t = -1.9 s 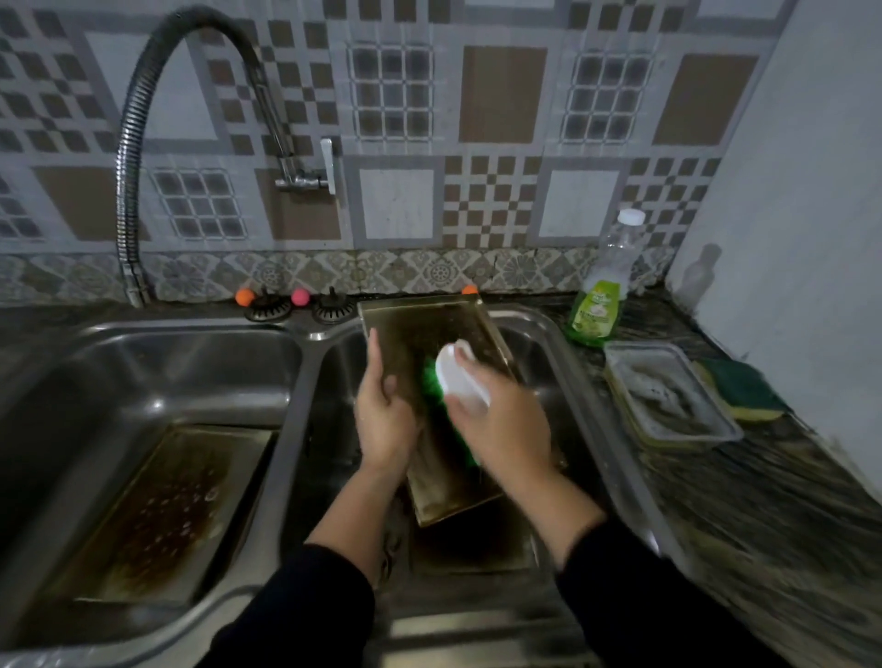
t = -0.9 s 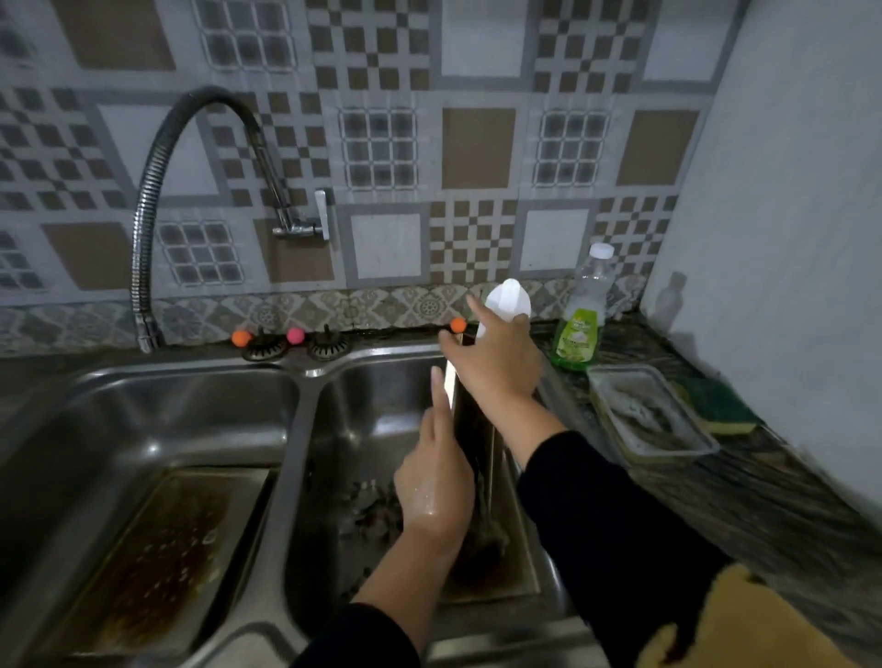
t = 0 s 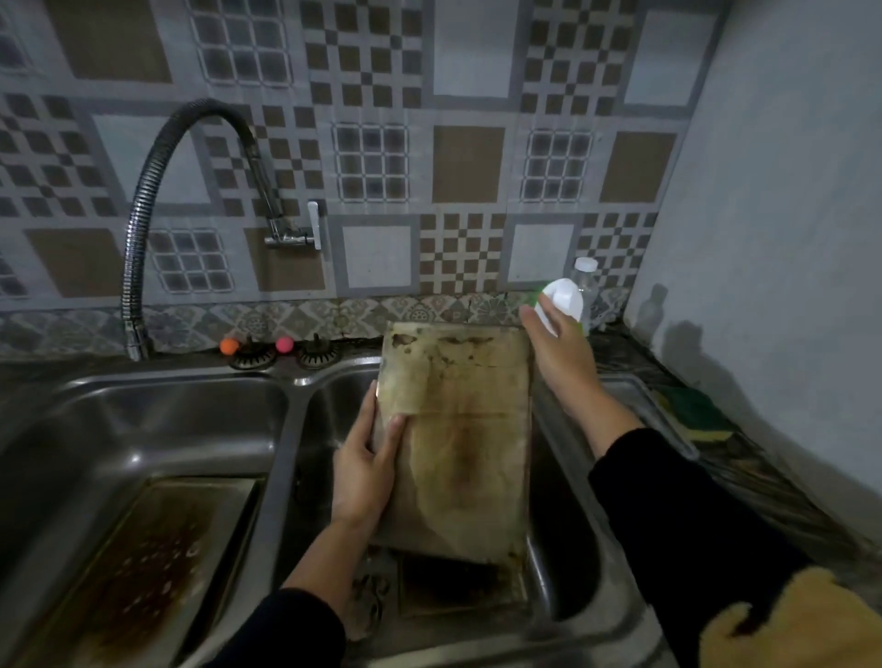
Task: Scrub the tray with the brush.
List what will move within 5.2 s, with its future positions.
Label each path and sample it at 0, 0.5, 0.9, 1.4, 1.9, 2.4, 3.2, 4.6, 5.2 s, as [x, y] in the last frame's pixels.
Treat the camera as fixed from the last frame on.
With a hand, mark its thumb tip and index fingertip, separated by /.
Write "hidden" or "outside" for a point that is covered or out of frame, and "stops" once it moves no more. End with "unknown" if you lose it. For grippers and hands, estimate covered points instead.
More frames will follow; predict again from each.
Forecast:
white scrub brush with green bristles: [560, 306] [435, 419] [454, 377] [432, 435] [468, 425] [493, 302] [345, 396] [256, 480] [418, 474]
stained metal baking tray: [455, 441] [414, 379] [428, 382] [427, 384] [420, 382] [436, 356] [249, 475] [146, 581] [129, 580]
left hand: [400, 416]/[374, 379] [371, 368]/[336, 337] [387, 371]/[357, 337] [373, 375]/[350, 342] [372, 369]/[343, 333] [434, 407]/[423, 346] [209, 446]/[169, 400] [105, 551]/[91, 512] [375, 490]/[384, 487]
right hand: [524, 303]/[538, 291] [419, 448]/[431, 379] [442, 398]/[458, 333] [418, 459]/[431, 386] [453, 445]/[473, 378] [417, 306]/[467, 257] [297, 379]/[363, 326] [245, 489]/[264, 414] [408, 476]/[424, 408]

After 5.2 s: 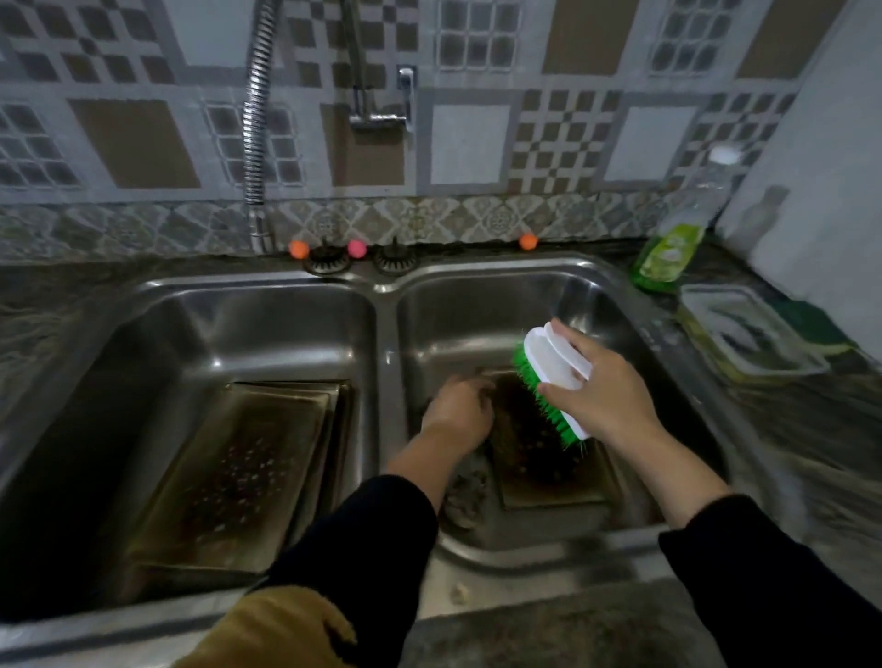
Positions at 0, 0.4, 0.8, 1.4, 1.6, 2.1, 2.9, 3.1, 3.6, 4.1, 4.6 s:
white scrub brush with green bristles: [551, 381] [584, 374] [593, 363] [748, 320] [741, 316] [627, 278] [568, 346] [552, 272] [537, 293] [581, 332] [641, 232]
stained metal baking tray: [544, 443] [544, 443] [547, 434] [564, 411] [580, 389] [618, 354] [560, 337] [581, 346] [561, 349] [549, 333] [604, 322]
left hand: [485, 397]/[489, 394] [497, 446]/[494, 434] [502, 440]/[497, 413] [536, 408]/[511, 361] [547, 389]/[524, 340] [584, 356]/[553, 302] [517, 350]/[505, 302] [528, 346]/[501, 296] [505, 348]/[484, 300] [502, 337]/[481, 286] [599, 346]/[607, 281]
right hand: [542, 383]/[554, 315] [578, 380]/[584, 322] [587, 368]/[588, 310] [736, 317]/[743, 276] [727, 317]/[732, 274] [619, 287]/[635, 238] [559, 365]/[564, 303] [545, 283]/[553, 224] [535, 306]/[540, 246] [571, 345]/[583, 286] [570, 228]/[609, 190]

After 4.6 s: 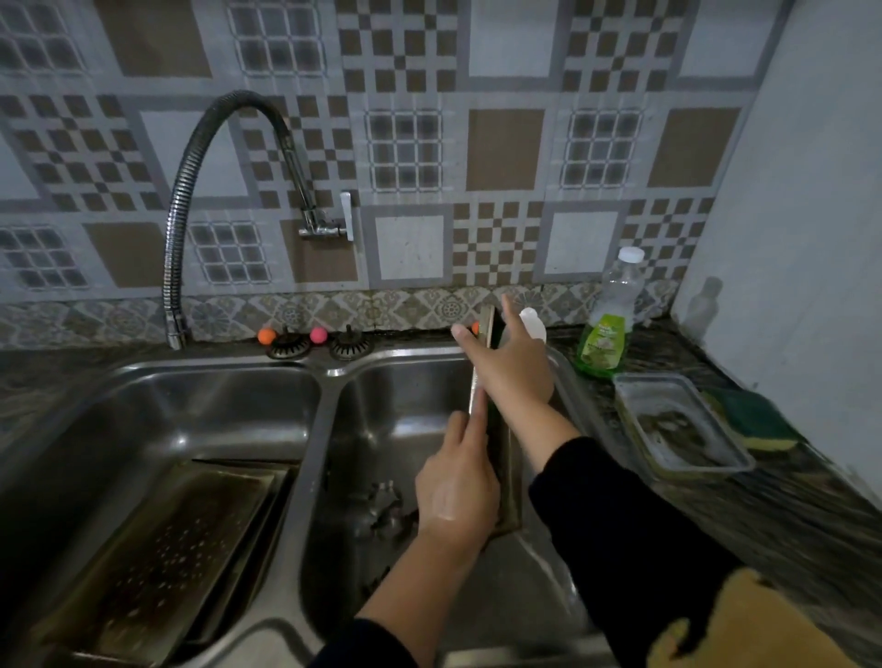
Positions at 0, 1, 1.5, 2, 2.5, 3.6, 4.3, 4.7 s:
white scrub brush with green bristles: [531, 328] [557, 307] [490, 342] [468, 317] [497, 330] [380, 322] [267, 454] [286, 468]
stained metal baking tray: [493, 413] [460, 407] [474, 385] [480, 401] [464, 392] [327, 435] [195, 548] [196, 555]
left hand: [483, 437]/[477, 375] [419, 388]/[379, 352] [445, 368]/[416, 328] [440, 368]/[428, 329] [419, 368]/[399, 331] [270, 393]/[250, 350] [147, 535]/[101, 499] [153, 548]/[107, 504]
right hand: [460, 325]/[504, 290] [538, 305]/[572, 252] [478, 354]/[504, 298] [455, 308]/[485, 261] [489, 312]/[522, 278] [360, 315]/[345, 326] [246, 461]/[282, 397] [275, 472]/[296, 409]

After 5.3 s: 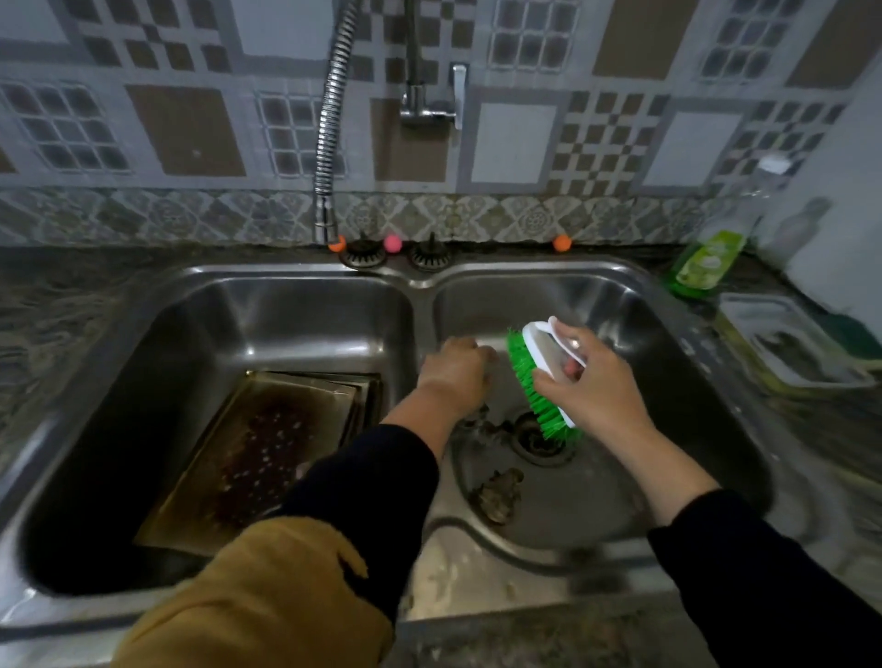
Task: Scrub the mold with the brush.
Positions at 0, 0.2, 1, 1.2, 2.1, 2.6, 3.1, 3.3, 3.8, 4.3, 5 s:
white scrub brush with green bristles: [544, 375] [574, 380] [800, 313] [796, 329] [662, 319] [622, 341] [643, 337] [646, 339] [610, 319] [527, 308] [487, 366]
small fluted metal cookie mold: hidden hidden [610, 352] [644, 348] [600, 337] [549, 331] [599, 339] [595, 325] [535, 326] [470, 304] [319, 435]
left hand: [489, 374]/[491, 350] [509, 423]/[502, 400] [614, 364]/[598, 352] [647, 355]/[625, 334] [608, 352]/[595, 314] [554, 330]/[538, 339] [589, 330]/[626, 346] [588, 323]/[616, 338] [534, 313]/[566, 327] [488, 311]/[473, 314] [314, 448]/[305, 417]
right hand: [532, 372]/[548, 315] [565, 378]/[579, 323] [783, 311]/[800, 284] [780, 327]/[791, 307] [650, 330]/[654, 282] [611, 353]/[629, 298] [629, 351]/[653, 300] [628, 355]/[653, 304] [600, 331]/[623, 284] [524, 313]/[544, 263] [474, 378]/[493, 327]

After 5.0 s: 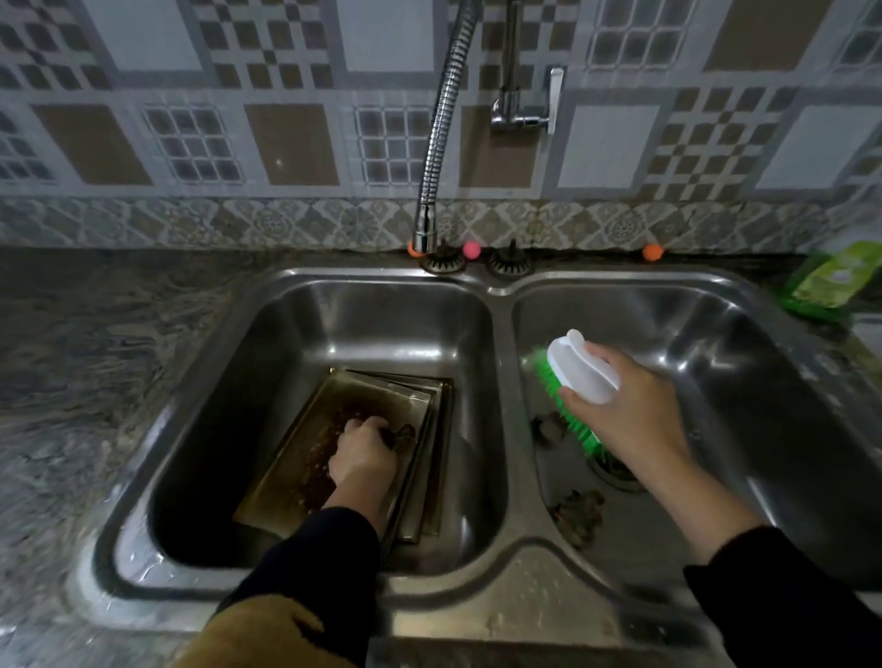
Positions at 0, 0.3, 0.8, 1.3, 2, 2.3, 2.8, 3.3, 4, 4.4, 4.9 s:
white scrub brush with green bristles: [576, 381] [598, 384] [671, 391] [735, 390] outside [853, 350] [819, 335] [795, 344] [752, 356] [770, 346] [740, 316]
small angular metal cookie mold: [549, 430] [549, 430] [564, 417] [580, 405] [737, 371] [751, 368] [704, 351] [700, 343] [678, 342] [681, 333] [660, 328]
left hand: [390, 449]/[382, 418] [443, 384]/[431, 364] [576, 417]/[564, 384] [591, 407]/[568, 387] [757, 385]/[724, 358] [769, 387]/[742, 353] [709, 356]/[704, 372] [694, 324]/[716, 342] [670, 320]/[703, 348] [669, 318]/[706, 332] [649, 315]/[672, 326]
right hand: [563, 393]/[584, 341] [583, 393]/[605, 343] [660, 408]/[678, 355] [728, 412]/[738, 355] outside [842, 364]/[850, 314] [805, 349]/[824, 302] [778, 356]/[808, 309] [738, 368]/[769, 317] [759, 366]/[784, 307] [721, 340]/[743, 281]

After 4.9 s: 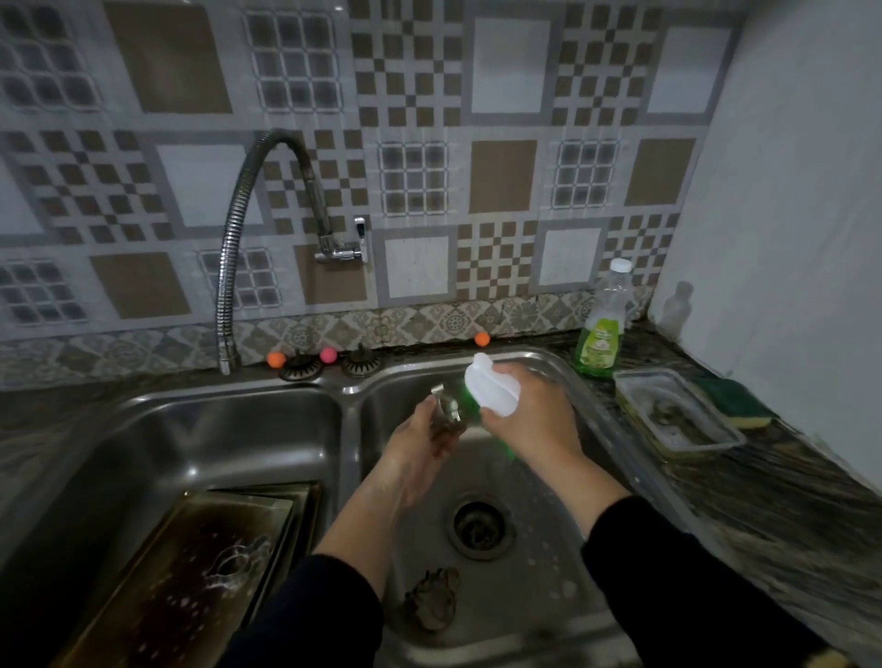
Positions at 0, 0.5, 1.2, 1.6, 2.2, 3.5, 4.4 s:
white scrub brush with green bristles: [491, 391] [398, 435] [379, 455] [484, 454] [547, 472] [579, 419] [546, 418]
small angular metal cookie mold: [446, 408] [282, 495] [229, 543] [198, 571] stops
small metal cookie mold: [433, 598] [433, 598] [433, 598] [433, 598] hidden [543, 433] [508, 421]
left hand: [436, 398]/[458, 404] [299, 496]/[271, 479] [260, 513]/[228, 491] [410, 466]/[408, 441] [495, 543]/[474, 523] [555, 446]/[539, 429] [512, 422]/[505, 407]
right hand: [479, 411]/[490, 364] [388, 454]/[399, 407] [371, 468]/[379, 424] [473, 436]/[480, 413] [542, 485]/[547, 440] [575, 437]/[575, 388] [540, 429]/[556, 390]

